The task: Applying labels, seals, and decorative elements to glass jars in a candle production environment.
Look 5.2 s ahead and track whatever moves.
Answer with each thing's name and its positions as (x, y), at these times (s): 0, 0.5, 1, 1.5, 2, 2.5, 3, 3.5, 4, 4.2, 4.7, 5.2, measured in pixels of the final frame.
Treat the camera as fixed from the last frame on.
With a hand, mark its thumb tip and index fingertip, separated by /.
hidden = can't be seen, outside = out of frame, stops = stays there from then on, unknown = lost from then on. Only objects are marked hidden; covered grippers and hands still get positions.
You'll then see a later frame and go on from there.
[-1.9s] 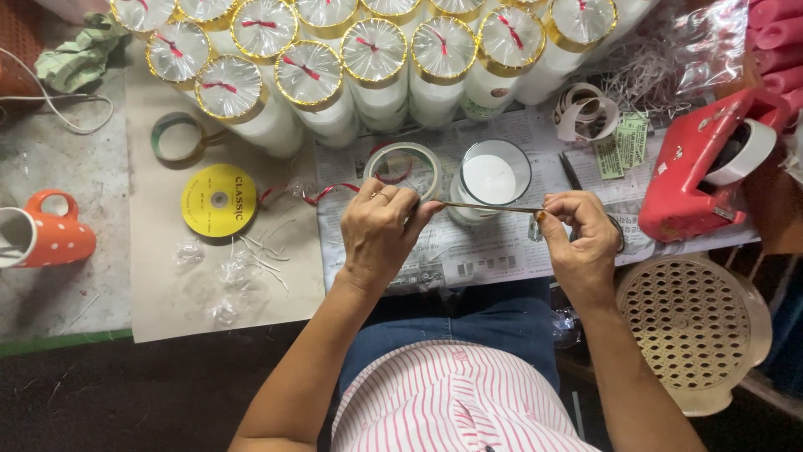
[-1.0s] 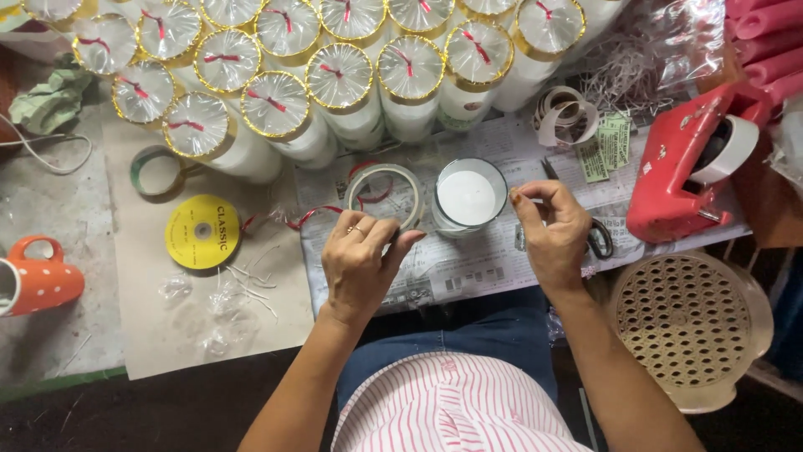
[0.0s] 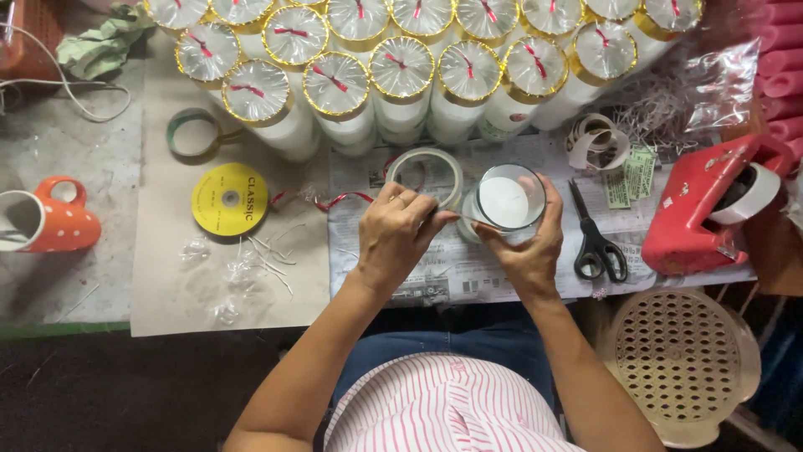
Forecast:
glass jar with white candle: (504, 202) (511, 201) (507, 204) (506, 212) (499, 220) (502, 217) (505, 215) (503, 222) (510, 211) (510, 214) (508, 216) (498, 217)
roll of gold tape: (424, 182) (444, 177) (437, 204) (412, 160) (448, 170) (431, 201) (432, 223) (451, 169) (438, 199) (439, 201) (418, 172) (443, 168)
left hand: (453, 212)/(432, 213) (486, 209)/(454, 211) (485, 227)/(457, 237) (438, 197)/(418, 190) (468, 202)/(448, 195) (473, 228)/(448, 229) (472, 239)/(449, 245) (469, 208)/(453, 197) (482, 226)/(459, 232) (481, 228)/(459, 234) (449, 212)/(431, 210) (466, 207)/(450, 196)
right hand: (473, 228)/(542, 176) (496, 238)/(535, 161) (466, 237)/(548, 187) (472, 235)/(536, 184) (485, 262)/(518, 181) (492, 264)/(538, 187) (467, 241)/(533, 194) (477, 261)/(519, 186) (515, 257)/(520, 175) (485, 257)/(545, 186) (471, 239)/(536, 194) (489, 260)/(508, 177)

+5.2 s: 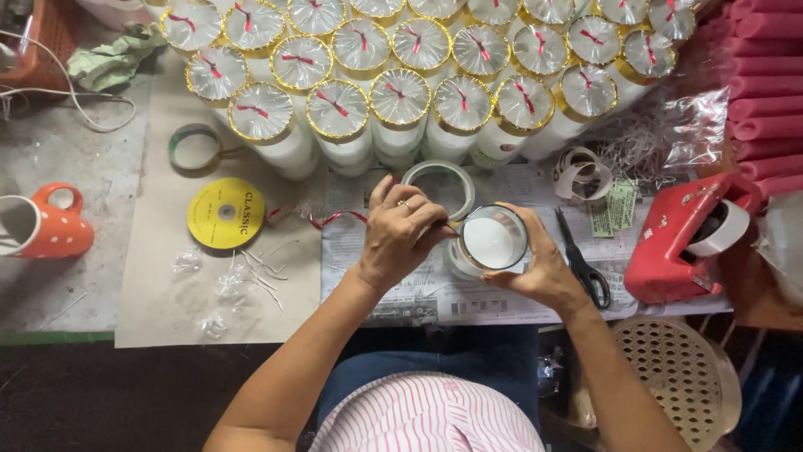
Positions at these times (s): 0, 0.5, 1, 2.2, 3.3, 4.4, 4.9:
roll of gold tape: (437, 192) (426, 223) (425, 228) (445, 192) (411, 216) (420, 223) (419, 226)
left hand: (458, 230)/(442, 219) (466, 251)/(445, 252) (467, 255)/(446, 256) (456, 225)/(443, 218) (432, 253)/(414, 245) (455, 250)/(435, 251) (448, 259)/(429, 257)
right hand: (478, 282)/(498, 203) (506, 273)/(497, 203) (480, 287)/(531, 212) (488, 288)/(491, 203) (462, 275)/(514, 213) (473, 288)/(523, 216) (461, 269)/(520, 217)

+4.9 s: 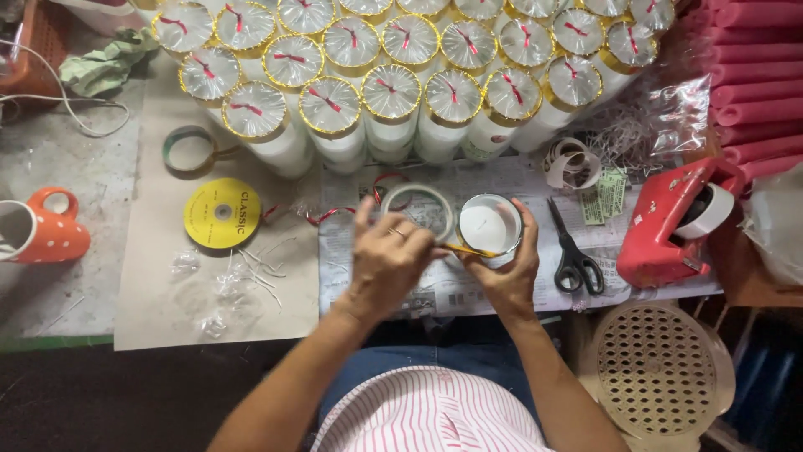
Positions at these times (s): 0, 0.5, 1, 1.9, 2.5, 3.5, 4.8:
glass jar with white candle: (487, 227) (479, 235) (484, 230) (489, 233) (479, 237) (472, 243) (472, 243)
roll of gold tape: (417, 213) (440, 177) (426, 190) (400, 193) (441, 177) (413, 211) (413, 200)
black scissors: (571, 254) (571, 254) (571, 254) (571, 254) (571, 254) (571, 254) (506, 236)
left hand: (446, 245)/(427, 244) (450, 210)/(437, 200) (456, 225)/(436, 221) (421, 227)/(406, 223) (450, 206)/(439, 197) (444, 236)/(425, 235) (412, 226)/(414, 243)
right hand: (459, 256)/(515, 203) (468, 275)/(501, 196) (492, 269)/(496, 199) (458, 258)/(517, 208) (472, 277)/(488, 203) (517, 278)/(542, 233) (540, 247)/(545, 227)

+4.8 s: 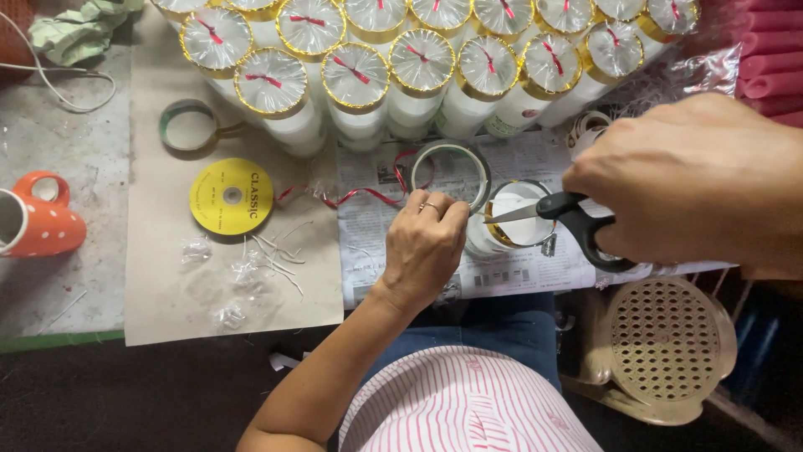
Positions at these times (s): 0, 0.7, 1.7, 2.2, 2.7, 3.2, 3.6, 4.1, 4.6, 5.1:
glass jar with white candle: (513, 218) (513, 218) (516, 216) (522, 192) (531, 189) stops
roll of gold tape: (450, 177) (450, 175) (382, 209) stops
black scissors: (567, 216) (508, 209) (563, 206) (622, 212) stops
piece of clear tape: hidden hidden hidden hidden hidden (711, 271) (627, 271) (564, 271) (542, 263) (526, 230)
left hand: (455, 206)/(456, 224) (456, 206)/(460, 217) (486, 259)/(482, 203) (519, 233)/(504, 160) (519, 239)/(475, 165) (475, 233)/(431, 171) (469, 241)/(441, 189) (547, 280)/(528, 246) (533, 258)/(529, 258) (508, 224)/(500, 224)
right hand: (614, 228)/(613, 206) (534, 192)/(532, 194) (563, 235)/(566, 210) (506, 255)/(540, 198) (717, 215)/(714, 222) (721, 263)/(719, 266) (646, 260)/(646, 262) (579, 265)/(570, 281) (603, 267)/(549, 239) (547, 234)/(549, 231)

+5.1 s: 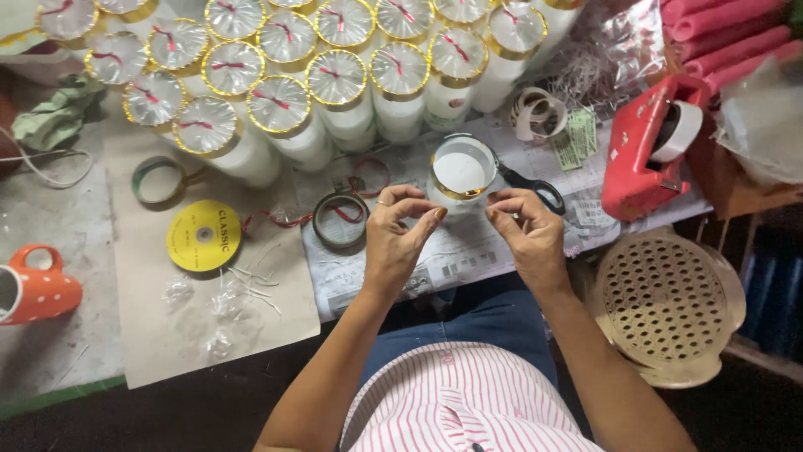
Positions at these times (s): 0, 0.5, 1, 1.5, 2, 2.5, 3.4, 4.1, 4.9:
piece of clear tape: (465, 212) (461, 198) (464, 194) (465, 194) (462, 194) hidden hidden hidden hidden
piece of clear tape: hidden hidden hidden hidden hidden hidden (682, 193) (594, 227) (463, 232)
left hand: (442, 209)/(438, 211) (437, 193)/(431, 192) (444, 190)/(439, 186) (431, 174)/(425, 173) (454, 192)/(463, 183) (463, 194)/(447, 191) (409, 204)/(387, 161) (457, 212)/(429, 130) (456, 235)/(448, 228)
right hand: (489, 212)/(491, 209) (484, 201)/(488, 199) (483, 195)/(501, 182) (500, 180)/(509, 169) (469, 194)/(465, 189) (519, 175)/(515, 169) (682, 193)/(683, 200) (608, 229)/(604, 230) (478, 230)/(479, 239)

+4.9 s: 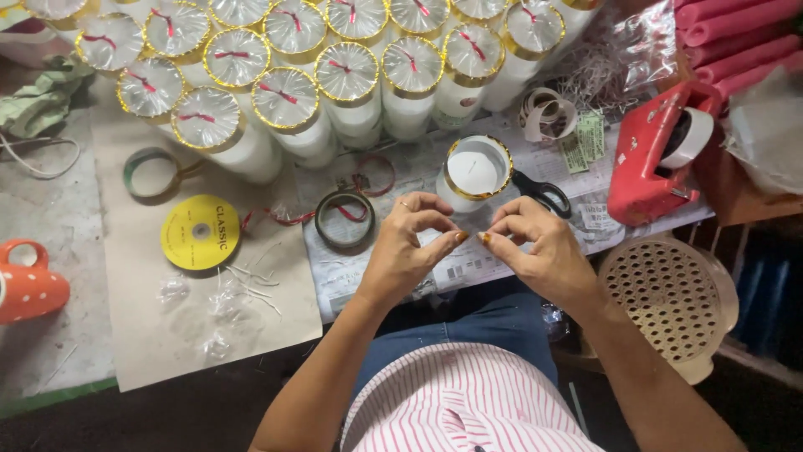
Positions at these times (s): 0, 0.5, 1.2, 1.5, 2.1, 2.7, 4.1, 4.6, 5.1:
piece of clear tape: (474, 236) (476, 237) (471, 205) (472, 197) (476, 195) (475, 195) hidden hidden hidden
left hand: (468, 240)/(459, 232) (465, 234)/(461, 235) (445, 196)/(438, 193) (447, 186)/(440, 182) (448, 172)/(441, 164) (467, 190)/(475, 188) (483, 158)/(491, 158) (473, 150)/(471, 117) (406, 169)/(406, 152)
right hand: (489, 234)/(490, 243) (531, 245)/(491, 217) (500, 211)/(503, 209) (500, 205)/(504, 202) (507, 190)/(520, 179) (484, 199)/(479, 193) (683, 209)/(682, 194) (681, 179)/(676, 182) (677, 223)/(673, 229)

